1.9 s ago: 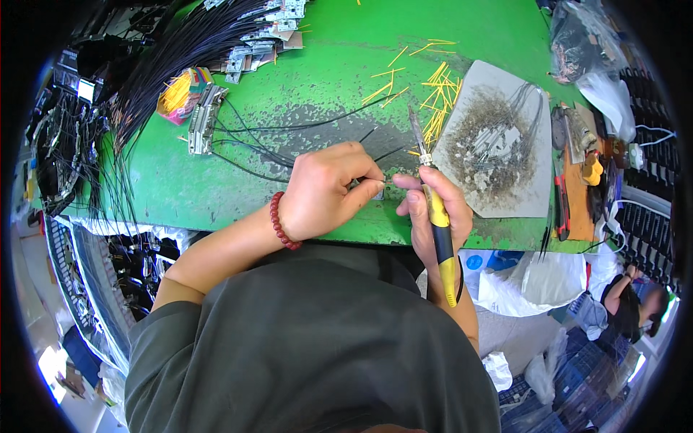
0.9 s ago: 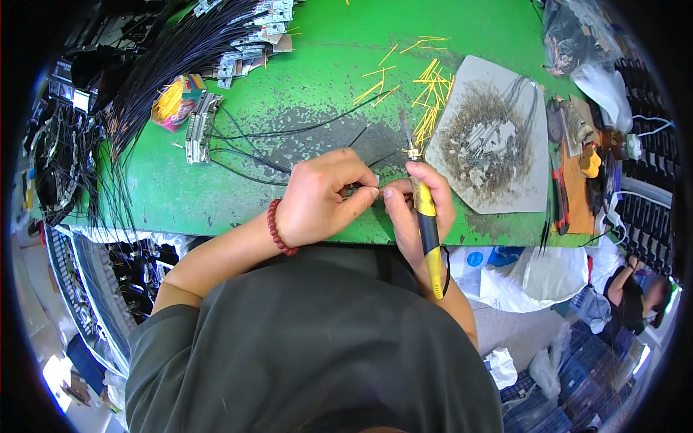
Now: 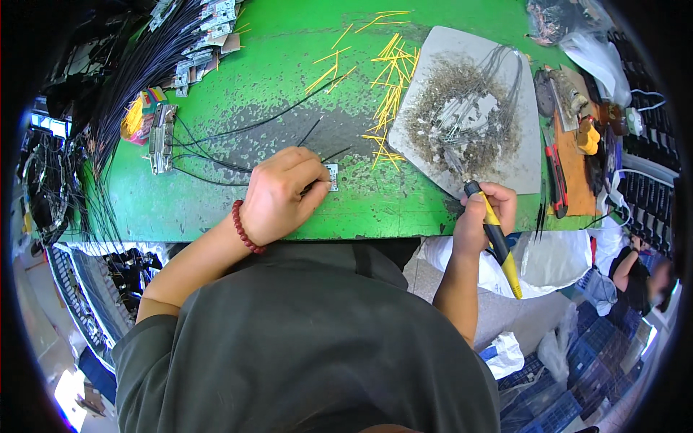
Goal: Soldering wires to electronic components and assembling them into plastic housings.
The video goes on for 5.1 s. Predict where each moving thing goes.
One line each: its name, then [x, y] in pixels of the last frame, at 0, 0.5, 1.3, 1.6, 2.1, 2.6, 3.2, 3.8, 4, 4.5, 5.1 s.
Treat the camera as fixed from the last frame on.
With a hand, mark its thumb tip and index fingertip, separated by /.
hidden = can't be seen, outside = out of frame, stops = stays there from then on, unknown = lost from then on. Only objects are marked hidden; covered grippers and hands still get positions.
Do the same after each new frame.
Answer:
yellow and black soldering iron: [487, 219] [482, 216] [489, 223] [486, 214] [437, 216] [424, 216] [433, 217] [428, 221] [426, 221] [424, 218] [448, 205]
right hand: [474, 195]/[485, 186] [469, 194]/[480, 187] [479, 206]/[487, 194] [470, 212]/[477, 188] [418, 205]/[419, 194] [402, 210]/[412, 197] [413, 204]/[420, 197] [407, 210]/[416, 201] [405, 210]/[414, 200] [400, 207]/[410, 199] [430, 195]/[450, 158]

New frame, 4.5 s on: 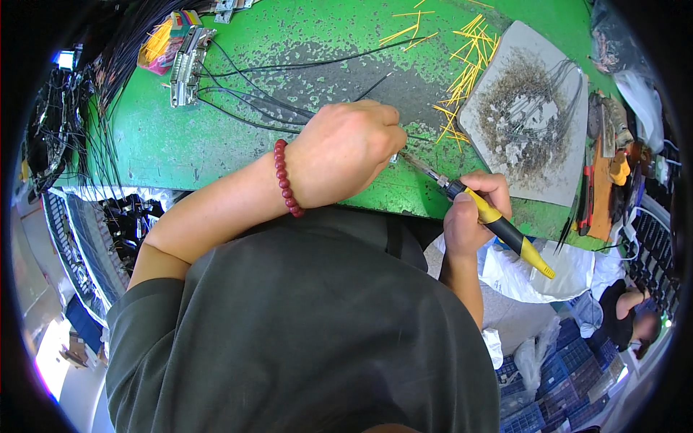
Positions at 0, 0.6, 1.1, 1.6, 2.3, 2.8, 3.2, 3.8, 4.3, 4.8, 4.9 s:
yellow and black soldering iron: [480, 208] [508, 201] [478, 179] [475, 196] [474, 182] [427, 197] [430, 188] [502, 227] [485, 227] [490, 225] [490, 225]
small white circuit board: [394, 157] [394, 157] [394, 148] [383, 176] [382, 178] [378, 171] [387, 167] [401, 161] stops
left hand: [383, 153]/[383, 147] [382, 151]/[380, 146] [392, 153]/[397, 142] [398, 142]/[397, 138] [399, 145]/[397, 140] [395, 120]/[384, 115] [387, 163]/[384, 156] [388, 155]/[380, 152] stops
right hand: [460, 192]/[468, 185] [497, 187]/[517, 155] [439, 146]/[461, 122] [434, 156]/[466, 139] [429, 144]/[462, 117] [386, 188]/[400, 156] [397, 173]/[413, 147] [511, 226]/[500, 171] [464, 211]/[473, 200] [475, 209]/[479, 199] [474, 209]/[478, 199]

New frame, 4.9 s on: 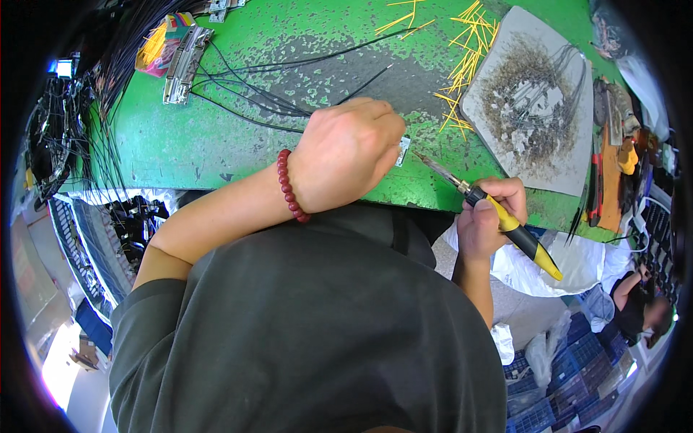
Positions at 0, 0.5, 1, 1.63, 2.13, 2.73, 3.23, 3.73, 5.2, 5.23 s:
left hand: [392, 146]/[385, 142] [393, 143]/[386, 136] [394, 142]/[387, 136] [386, 155]/[389, 148] [373, 170]/[399, 156] [374, 178]/[401, 156] [374, 178]/[399, 157] [375, 180]/[399, 157] [376, 80]/[364, 70] [377, 74]/[366, 65]
right hand: [481, 199]/[485, 188] [471, 196]/[479, 187] [464, 195]/[474, 186] [477, 200]/[484, 187] [471, 198]/[482, 191] [468, 205]/[478, 194] [466, 202]/[474, 192] [480, 205]/[487, 195] stops

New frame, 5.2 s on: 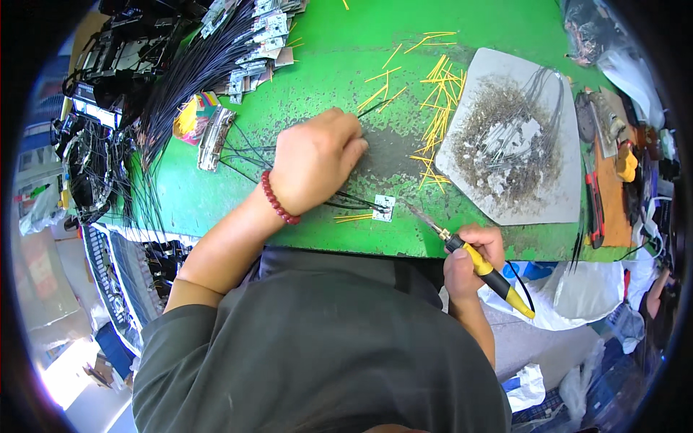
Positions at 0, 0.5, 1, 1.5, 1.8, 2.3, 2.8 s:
yellow and black soldering iron: [475, 262] [473, 259] [435, 214] [448, 218] [441, 224] [408, 224] [449, 225]
long thin black wire: [365, 113] [266, 154] [270, 182] [270, 186] [271, 186] [266, 186] [287, 173]
left hand: [362, 146]/[351, 140] [376, 122]/[366, 116] [367, 197]/[362, 192] [365, 198]/[360, 195] [367, 202]/[360, 198] [362, 210]/[354, 209] [379, 202]/[376, 196]
right hand: [456, 248]/[467, 235] [453, 243]/[465, 225] [394, 195]/[408, 168] [410, 196]/[427, 169] [401, 201]/[417, 179] [399, 221]/[379, 206] [425, 200]/[432, 175]

